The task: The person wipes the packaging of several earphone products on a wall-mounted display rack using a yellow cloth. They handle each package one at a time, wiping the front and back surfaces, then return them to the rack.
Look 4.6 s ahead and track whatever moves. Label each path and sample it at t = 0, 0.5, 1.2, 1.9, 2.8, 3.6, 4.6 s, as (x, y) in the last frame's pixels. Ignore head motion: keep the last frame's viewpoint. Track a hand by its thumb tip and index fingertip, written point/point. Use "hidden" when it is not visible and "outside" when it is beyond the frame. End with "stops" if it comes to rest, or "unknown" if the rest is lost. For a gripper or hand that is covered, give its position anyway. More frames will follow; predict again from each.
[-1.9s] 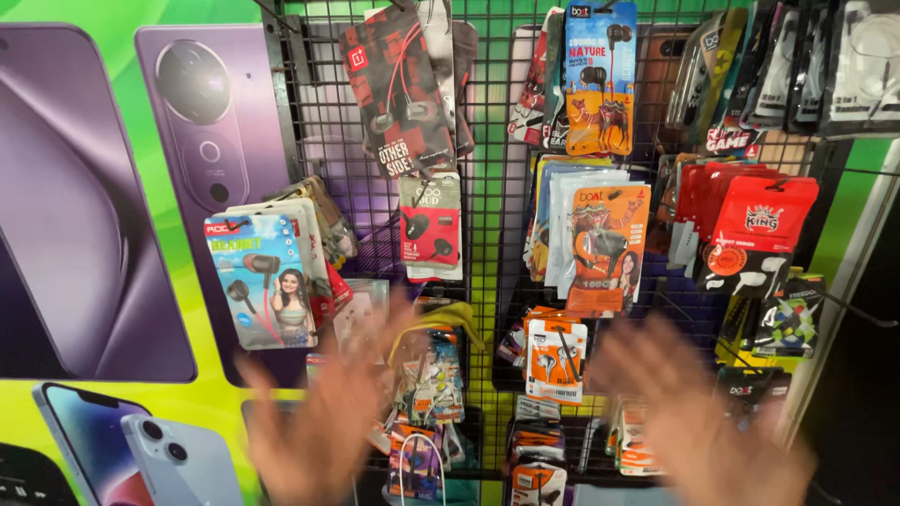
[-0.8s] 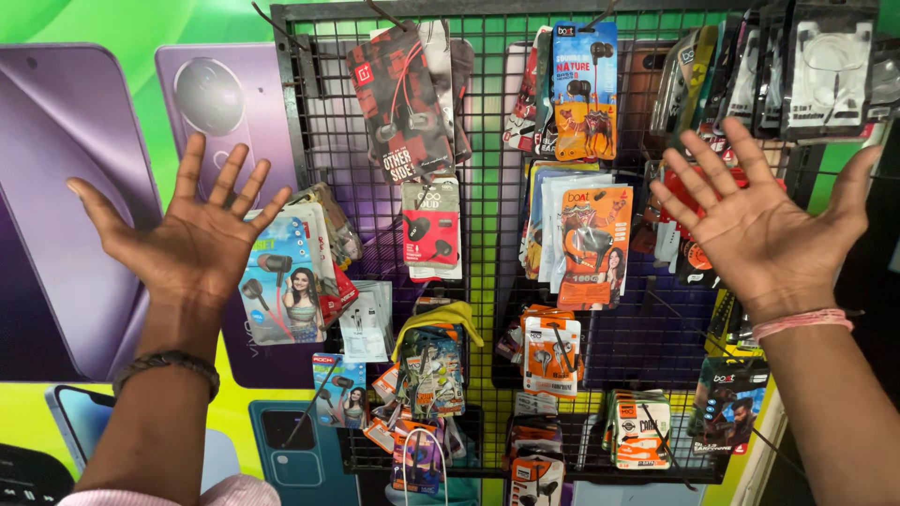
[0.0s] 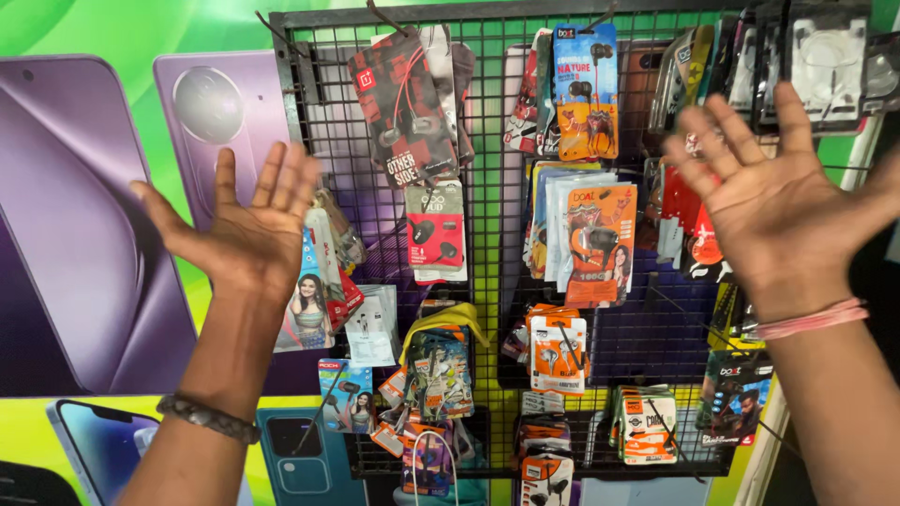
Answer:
yellow cloth: (450, 316) (450, 316) (449, 311) (441, 296) (419, 291) (482, 73) hidden
red and black OnePlus earphone package: (404, 108) (404, 108) (404, 108) (404, 108) (404, 108) (404, 95) (393, 77)
white JBL earphone package: (440, 62) (440, 62) (440, 62) (440, 62) (440, 62) (434, 36) (430, 35)
left hand: (140, 179)/(222, 139) (196, 216)/(231, 200) (420, 334)/(418, 325) (425, 322)/(424, 326) (430, 264)/(415, 261) (393, 78)/(393, 75) (360, 41)/(379, 42)
right hand: outside/(790, 78) (789, 168)/(732, 139) (478, 323)/(488, 332) (471, 317)/(470, 291) (470, 268)/(461, 230) (501, 46)/(492, 67) (406, 32)/(402, 44)

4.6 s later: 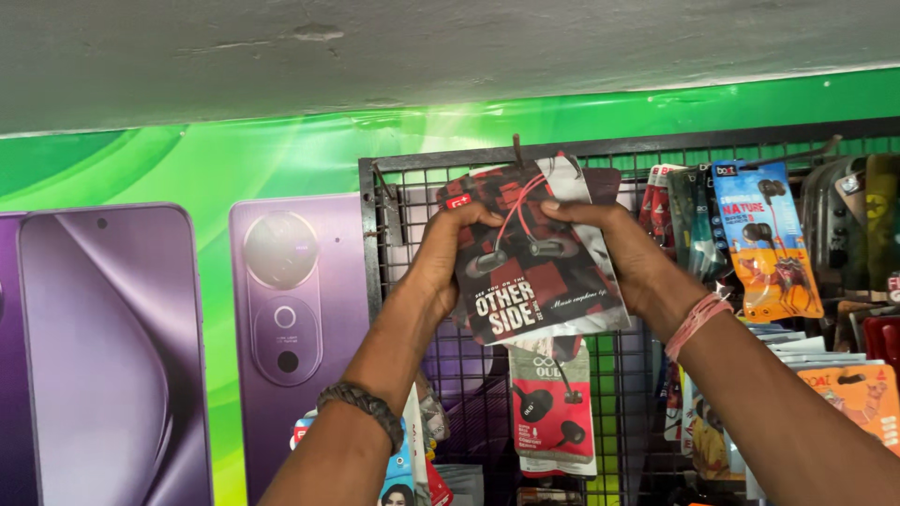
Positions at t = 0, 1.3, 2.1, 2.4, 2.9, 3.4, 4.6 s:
red and black OnePlus earphone package: (529, 253) (566, 223) outside outside outside outside outside
white JBL earphone package: (579, 211) (687, 185) outside outside outside outside outside
left hand: (495, 217)/(509, 215) (474, 106)/(500, 107) outside outside outside outside outside
right hand: (550, 207)/(535, 216) (662, 96)/(623, 110) outside outside outside outside outside

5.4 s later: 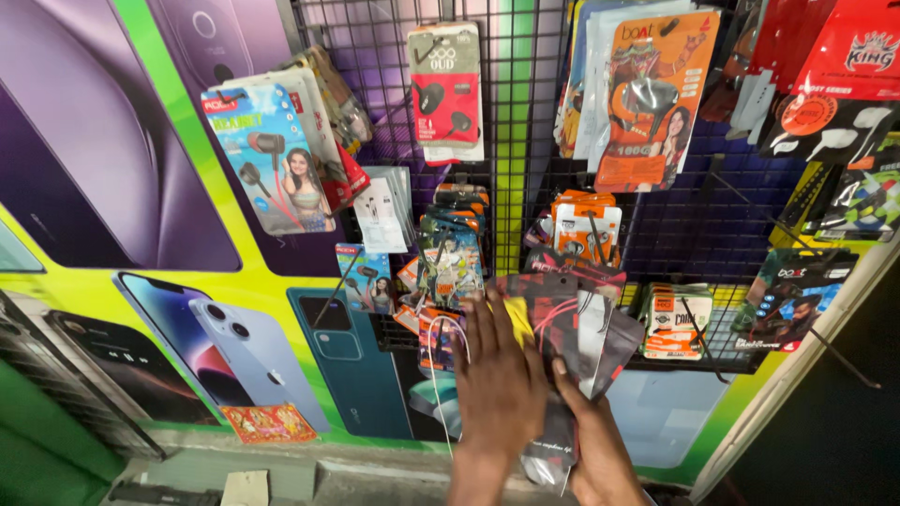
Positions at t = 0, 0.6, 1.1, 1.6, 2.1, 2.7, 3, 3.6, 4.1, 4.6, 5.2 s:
yellow cloth: (517, 318) (538, 331) (483, 327) (456, 337) (463, 343) (574, 369) (557, 342) (568, 319) (578, 365) (585, 334) (515, 307)
red and black OnePlus earphone package: (546, 358) (551, 346) (534, 353) (498, 335) (486, 351) hidden hidden hidden hidden hidden hidden
white JBL earphone package: (591, 337) (604, 319) (588, 330) (571, 372) (559, 380) (585, 364) (584, 370) (584, 365) (592, 376) (575, 346) (571, 347)
left hand: (529, 342)/(486, 291) (550, 363)/(516, 304) (493, 346)/(477, 315) (470, 350)/(460, 321) (476, 366)/(482, 354) (581, 399)/(565, 333) (552, 357)/(533, 300) (565, 328)/(549, 276) (571, 379)/(562, 316) (575, 346)/(584, 307) (517, 315)/(515, 288)
right hand: (560, 367)/(563, 345) (564, 347)/(556, 334) (556, 355)/(556, 340) (564, 368)/(564, 351) (578, 374)/(566, 359) (585, 381)/(574, 381) (587, 364)/(580, 364) (591, 350)/(593, 374) (599, 354)/(594, 368) (584, 372)/(576, 360) (586, 378)/(580, 372)

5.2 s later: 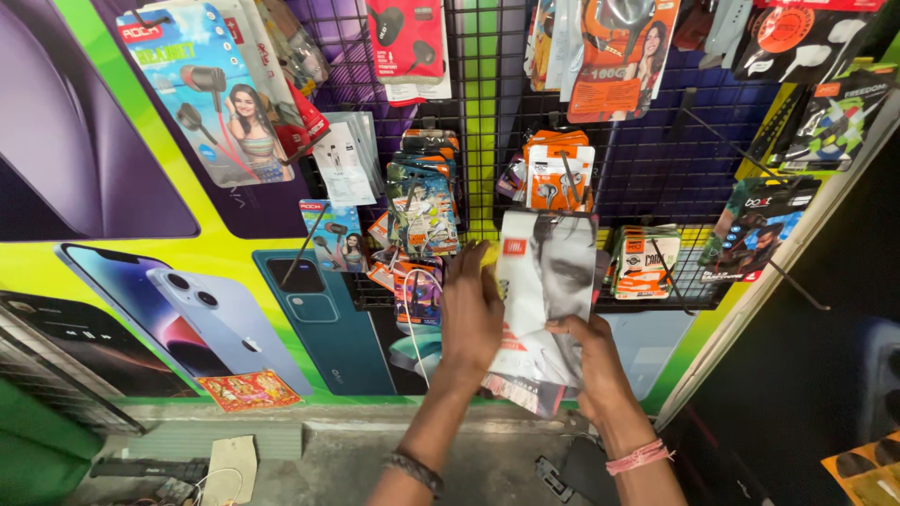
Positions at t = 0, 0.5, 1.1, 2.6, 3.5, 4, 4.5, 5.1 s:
yellow cloth: (488, 257) (476, 286) (454, 293) (539, 315) (543, 327) (539, 321) (512, 275) (473, 296)
white JBL earphone package: (544, 295) (537, 284) (484, 278) hidden hidden hidden hidden hidden
OnePlus earphone package picturing a woman: hidden (593, 302) (571, 321) (581, 301) (551, 350) (567, 340) (551, 346) (524, 293)
pink and black Rock earphone package: hidden hidden (601, 222) (592, 238) (567, 254) (574, 254) (559, 247) (589, 267)
left hand: (490, 265)/(487, 239) (511, 273)/(495, 281) (479, 278)/(481, 265) (555, 355)/(560, 319) (530, 319)/(536, 307) (538, 370)/(542, 331) (522, 304)/(500, 279) (492, 301)/(488, 311)
right hand: (559, 325)/(554, 320) (553, 315)/(557, 316) (579, 304)/(584, 297) (571, 313)/(566, 312) (560, 333)/(551, 326) (571, 331)/(560, 323) (567, 321)/(559, 323) (542, 327)/(549, 309)

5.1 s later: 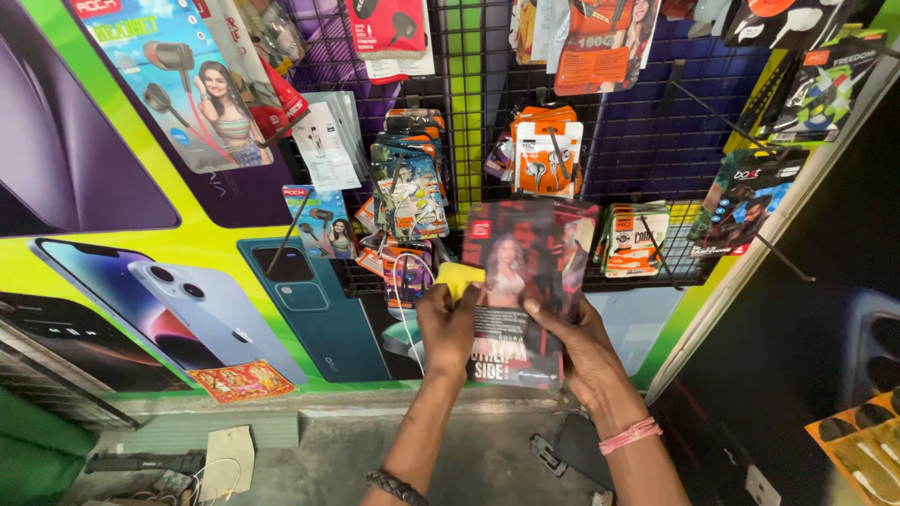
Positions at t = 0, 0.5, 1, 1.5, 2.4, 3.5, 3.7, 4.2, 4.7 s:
yellow cloth: (458, 278) (437, 273) (378, 290) (451, 300) (509, 309) (474, 314) (485, 313) (397, 297) (459, 295)
OnePlus earphone package picturing a woman: (509, 274) (481, 262) (441, 276) hidden hidden hidden hidden hidden hidden
red and black OnePlus earphone package: (520, 358) (518, 341) (567, 302) (543, 321) (534, 341) (519, 326) (516, 325) (422, 295) (480, 337)
pink and black Rock earphone package: (574, 246) (568, 242) (612, 244) (584, 258) (547, 278) (549, 258) (546, 254) (550, 309) (526, 305)
left hand: (477, 283)/(474, 294) (450, 280)/(459, 289) (421, 292)/(426, 296) (476, 341)/(484, 334) (530, 350)/(519, 310) (477, 318)/(468, 304) (485, 324)/(479, 314) (394, 314)/(397, 305) (467, 311)/(474, 301)
right hand: (528, 308)/(535, 290) (542, 289)/(535, 284) (589, 300)/(573, 294) (564, 314)/(555, 312) (546, 332)/(535, 325) (553, 306)/(538, 306) (561, 305)/(540, 309) (578, 305)/(571, 305) (543, 299)/(537, 284)

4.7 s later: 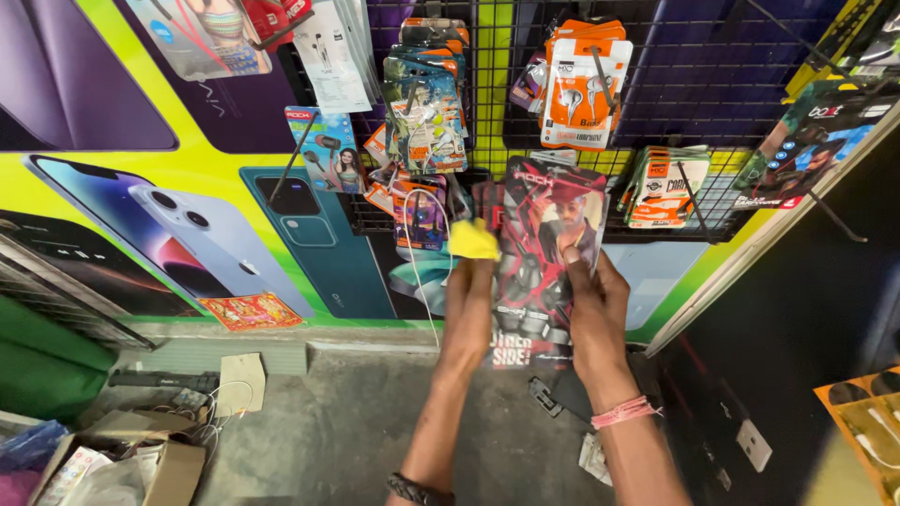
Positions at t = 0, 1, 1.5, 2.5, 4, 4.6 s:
yellow cloth: (474, 242) (440, 281) (557, 232) (501, 245) (355, 255) (456, 231)
pink and black Rock earphone package: (548, 256) (540, 251) (540, 239) (563, 233) (415, 215) hidden
left hand: (482, 259)/(490, 248) (441, 286)/(472, 258) (549, 281)/(552, 239) (497, 253)/(505, 244) (404, 228)/(396, 255) (496, 273)/(510, 251)
right hand: (569, 250)/(562, 233) (537, 272)/(556, 247) (539, 272)/(557, 232) (540, 264)/(565, 230) (593, 261)/(598, 240) (562, 264)/(571, 239)

